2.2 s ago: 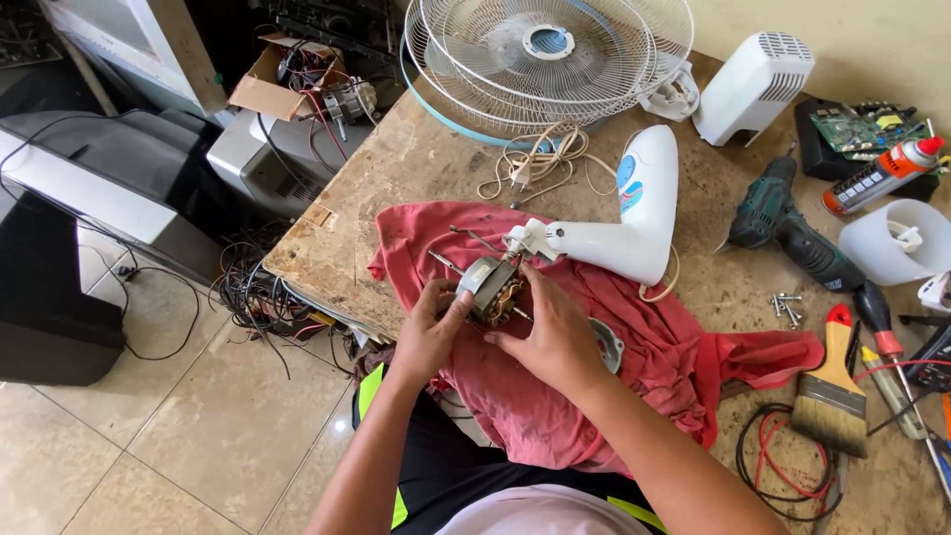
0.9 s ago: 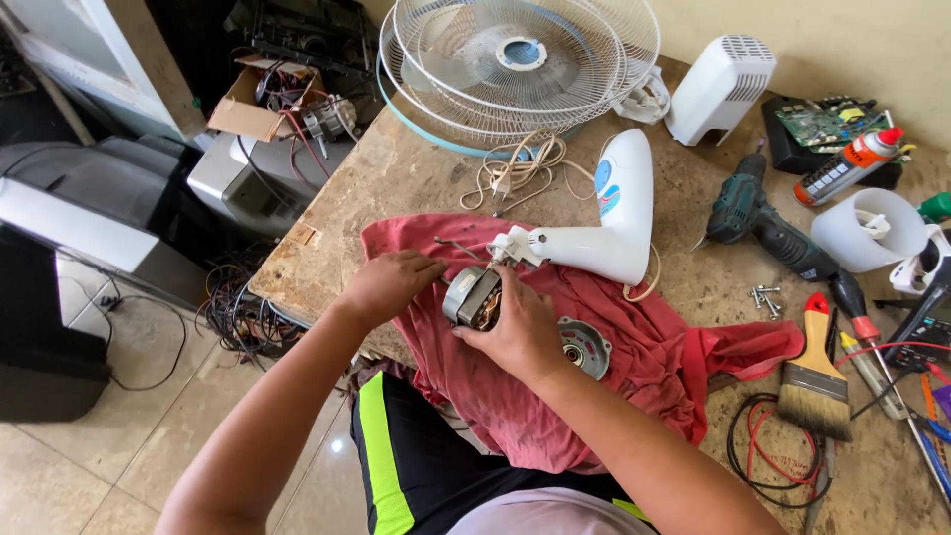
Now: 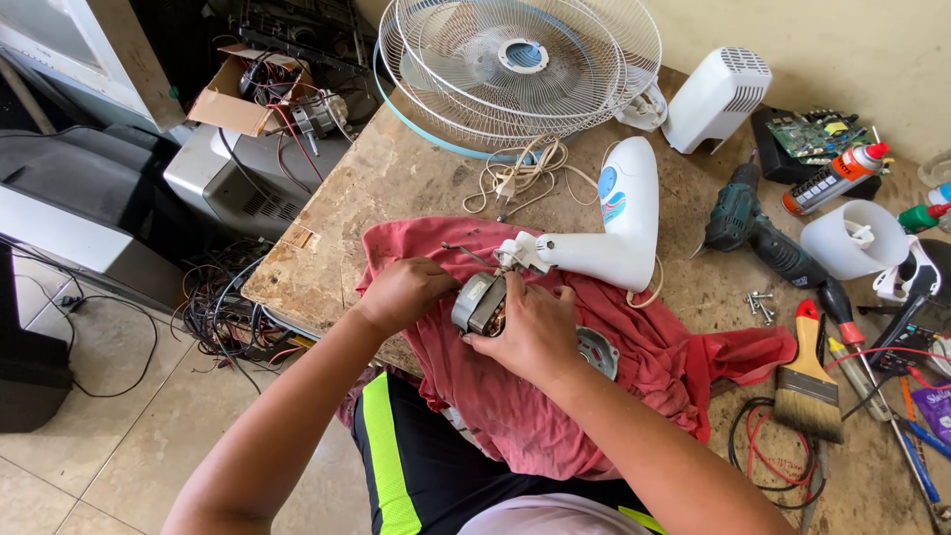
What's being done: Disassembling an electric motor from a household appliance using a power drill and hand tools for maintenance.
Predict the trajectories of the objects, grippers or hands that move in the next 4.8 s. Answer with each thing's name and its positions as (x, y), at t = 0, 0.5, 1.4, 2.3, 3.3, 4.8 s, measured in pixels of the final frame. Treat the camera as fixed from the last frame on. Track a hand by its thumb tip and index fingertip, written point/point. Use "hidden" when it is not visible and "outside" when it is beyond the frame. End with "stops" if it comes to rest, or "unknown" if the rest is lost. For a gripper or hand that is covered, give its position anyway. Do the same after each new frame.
motor stator with copper windings: (481, 303) (484, 306) (502, 318) (497, 317) (501, 314) (485, 304)
motor rotor with shaft: hidden (525, 328) (531, 335) (532, 342) (665, 350) (632, 333)
left hand: (450, 292)/(449, 289) (454, 297)/(451, 295) (476, 356)/(518, 280) (476, 354)/(513, 283) (479, 358)/(518, 275) (467, 350)/(456, 292)
right hand: (472, 340)/(509, 285) (497, 356)/(533, 282) (517, 355)/(534, 323) (523, 366)/(539, 322) (648, 374)/(667, 331) (470, 341)/(499, 272)

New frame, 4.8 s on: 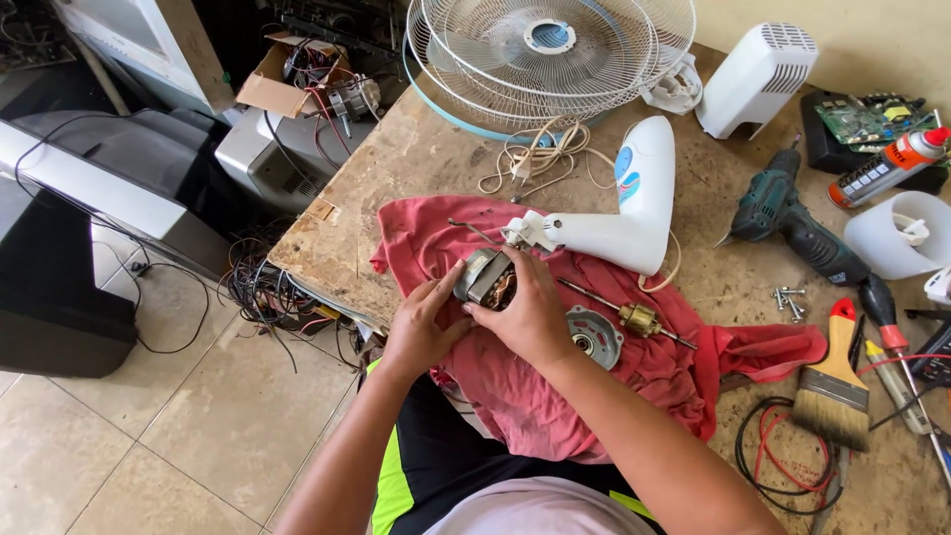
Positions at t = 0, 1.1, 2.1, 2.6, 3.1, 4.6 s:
motor stator with copper windings: (487, 279) (491, 282) (489, 283) (486, 280) (483, 277) (523, 276)
blue-handled cutting pliers: outside outside outside outside outside (546, 368)
white plastic fan neck: (635, 215) (635, 215) (635, 215) (635, 215) (635, 215) (641, 183)
right hand: (470, 313)/(502, 247) (467, 317)/(505, 248) (592, 319)/(614, 274) outside outside (535, 385)/(557, 358)

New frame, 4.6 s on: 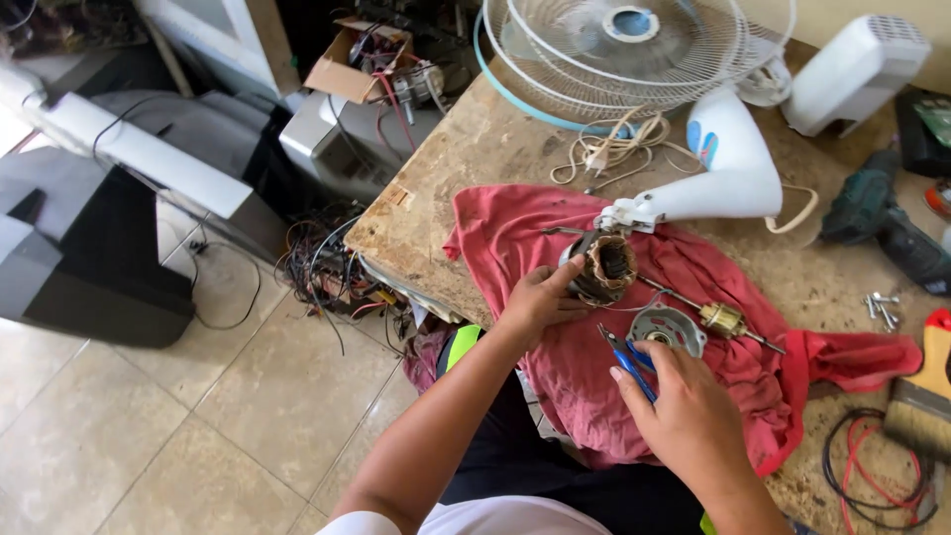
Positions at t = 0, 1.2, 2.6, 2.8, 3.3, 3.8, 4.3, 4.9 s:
blue-handled cutting pliers: (629, 360) (607, 339) (602, 330) (605, 331) (601, 337) (616, 326) (607, 332) (610, 323)
right hand: (616, 376)/(637, 351) (598, 343)/(619, 333) (616, 294)/(607, 301) (615, 297)/(606, 303) (610, 309)/(600, 313) (609, 300)/(603, 315) (598, 307)/(590, 316) (594, 297)/(589, 327)

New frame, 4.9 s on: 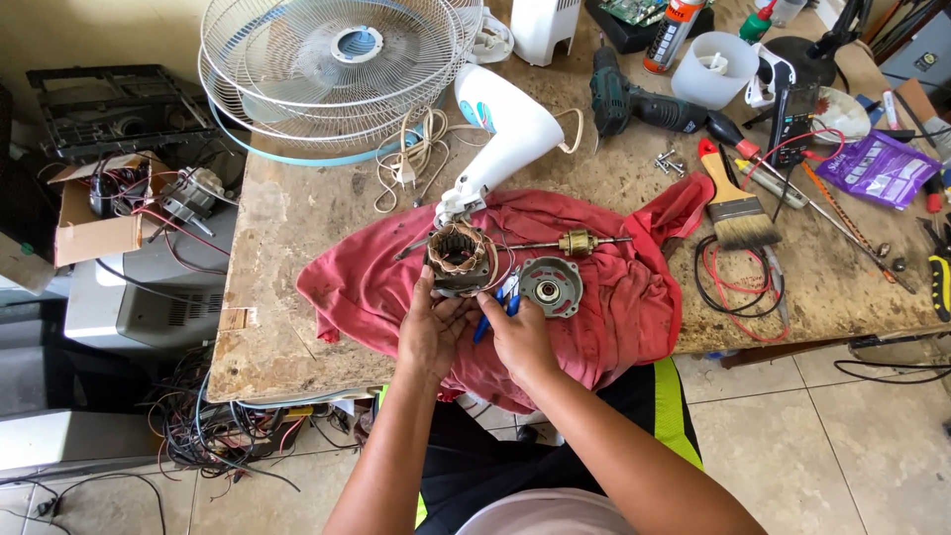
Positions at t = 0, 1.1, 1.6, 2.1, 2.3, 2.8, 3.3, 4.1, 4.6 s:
motor stator with copper windings: (459, 257) (456, 267) (447, 273) (440, 278) (461, 273) (468, 270) (472, 267) (464, 274) (469, 275)
blue-handled cutting pliers: (499, 305) (702, 286) (836, 238) (847, 259) stops
left hand: (428, 268)/(450, 289) (427, 274)/(426, 286) unknown
right hand: (474, 293)/(486, 319) (683, 298)/(690, 307) (818, 243)/(836, 243) (731, 184)/(734, 192) (552, 263)/(541, 224) (483, 303)/(460, 237) (481, 306)/(460, 234) (462, 240)/(466, 239) (486, 243)/(489, 250)

